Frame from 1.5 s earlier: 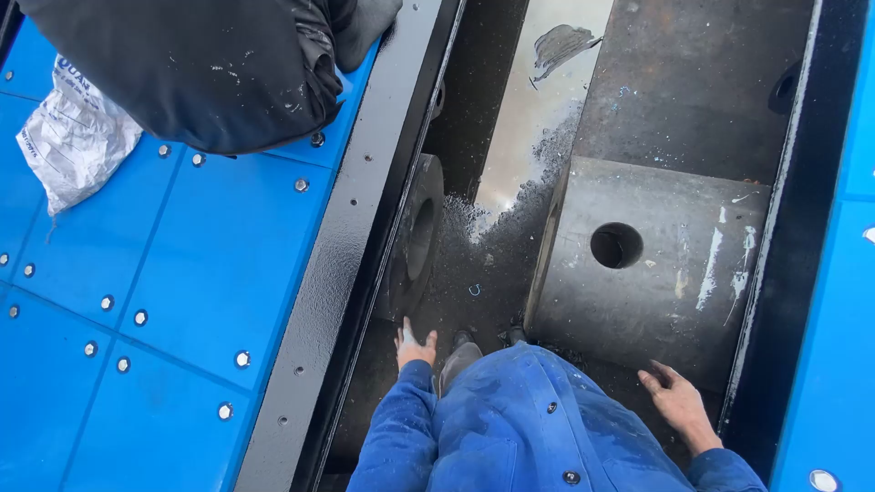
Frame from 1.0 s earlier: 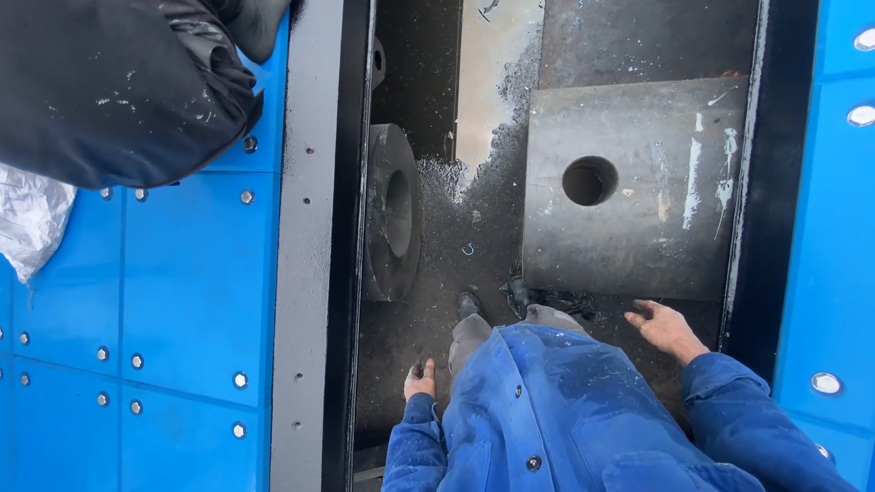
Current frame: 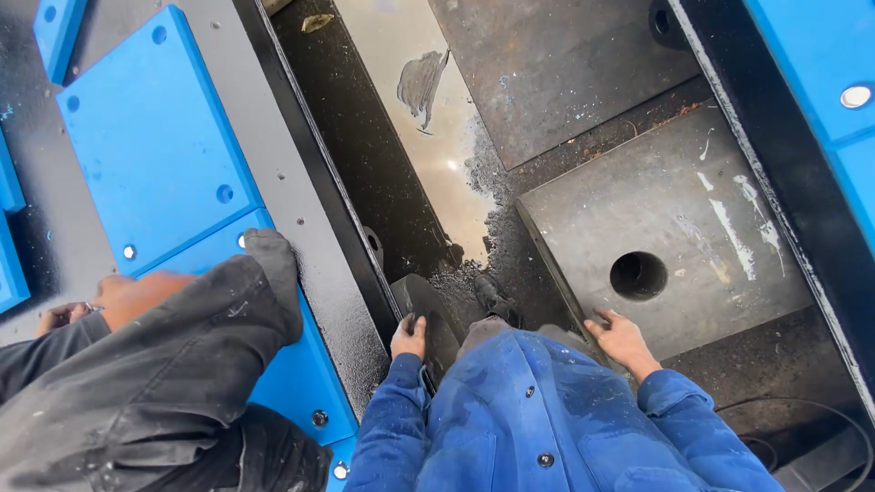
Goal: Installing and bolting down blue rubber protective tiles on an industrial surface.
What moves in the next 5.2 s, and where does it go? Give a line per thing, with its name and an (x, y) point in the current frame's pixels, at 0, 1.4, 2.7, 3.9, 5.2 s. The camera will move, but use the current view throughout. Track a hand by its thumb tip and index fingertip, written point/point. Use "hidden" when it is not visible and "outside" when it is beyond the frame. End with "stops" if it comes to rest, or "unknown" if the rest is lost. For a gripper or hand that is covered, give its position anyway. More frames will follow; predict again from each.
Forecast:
left hand: (425, 318)/(414, 313) (397, 15)/(389, 29) outside outside outside
right hand: (587, 322)/(598, 309) outside outside outside outside

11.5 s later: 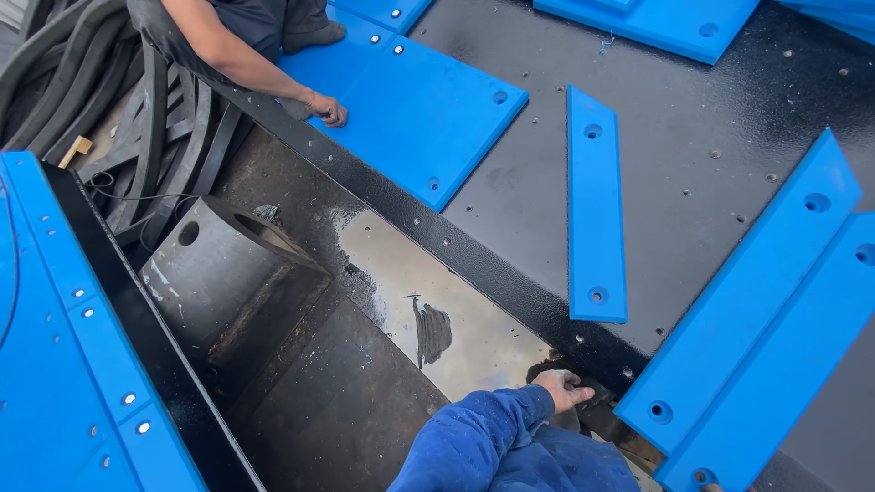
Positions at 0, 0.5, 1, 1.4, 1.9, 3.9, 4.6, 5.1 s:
long blue strip tile with angled tip: (741, 301) (746, 302) (736, 307) (673, 331) (679, 342) (174, 406) (77, 345) (56, 257)
long blue strip tile with angled tip: hidden hidden (797, 362) (810, 395) (797, 412) (398, 405) (247, 265) (189, 161)
left hand: (591, 394)/(575, 379) (653, 373)/(625, 360) (649, 392)/(633, 365) (609, 365)/(591, 369) (635, 362)/(601, 360) (211, 431)/(226, 419) (147, 346)/(156, 351) (108, 269)/(120, 280)

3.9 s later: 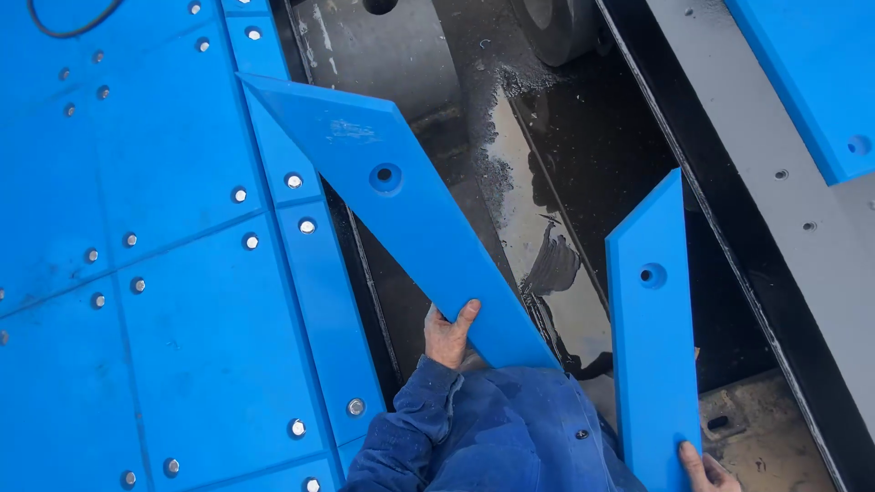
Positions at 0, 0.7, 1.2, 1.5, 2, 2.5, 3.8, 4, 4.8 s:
long blue strip tile with angled tip: (440, 253) (300, 88) outside outside outside outside outside outside outside
long blue strip tile with angled tip: (656, 376) (558, 116) outside outside outside outside outside stops
left hand: (473, 306)/(466, 291) (368, 138)/(357, 146) outside/(323, 16) outside outside outside outside outside outside
right hand: (685, 459)/(691, 465) (599, 150)/(613, 177) outside outside outside outside outside outside outside

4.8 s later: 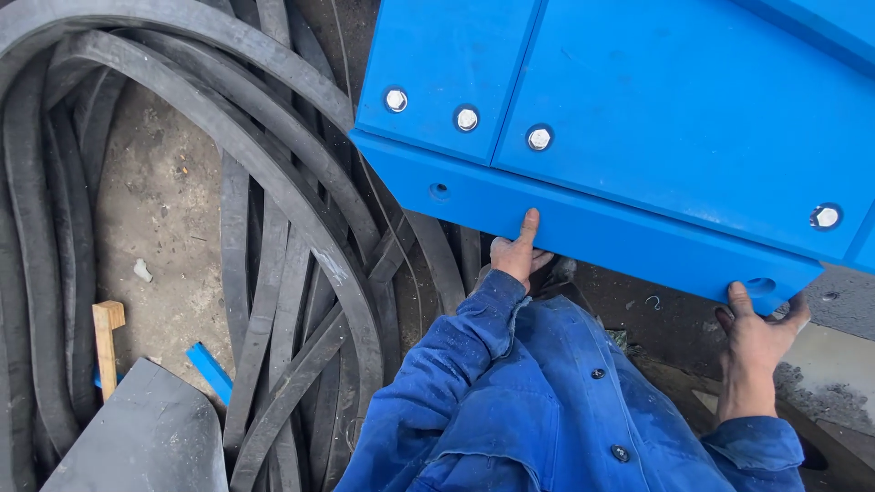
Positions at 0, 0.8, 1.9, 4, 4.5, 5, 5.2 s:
long blue strip tile with angled tip: (581, 232) (599, 231) (584, 227) hidden hidden (557, 227) (594, 227)
right hand: (733, 291)/(797, 287) (770, 288)/(808, 292) (767, 292)/(792, 293) outside outside outside (820, 300)/(802, 293)

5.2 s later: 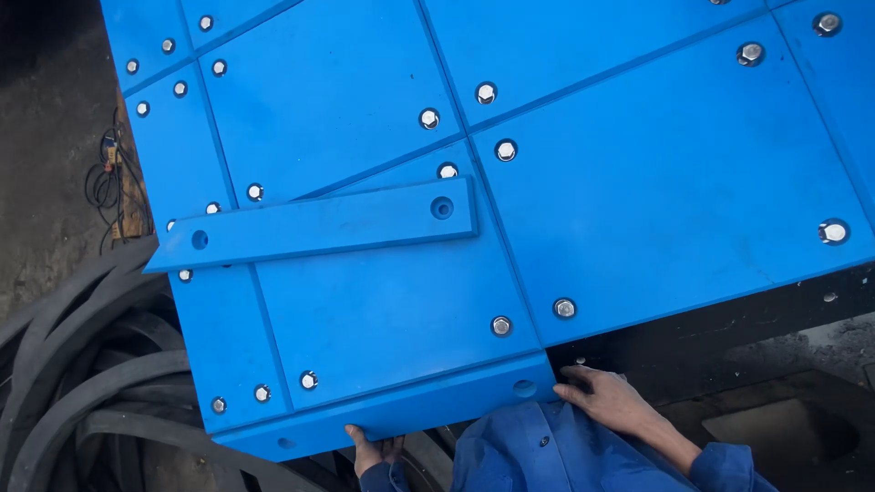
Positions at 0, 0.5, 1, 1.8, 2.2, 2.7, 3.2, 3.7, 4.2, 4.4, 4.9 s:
long blue strip tile with angled tip: (396, 414) (388, 421) (352, 377) hidden hidden hidden hidden hidden hidden hidden hidden
left hand: (353, 416)/(372, 419) (350, 447)/(369, 433) (330, 418)/(345, 402) (710, 431)/(698, 428) (860, 407)/(833, 401) outside outside outside outside outside outside
right hand: (557, 388)/(568, 373) (527, 404)/(548, 393) (540, 417)/(552, 383) outside outside outside outside outside outside unknown

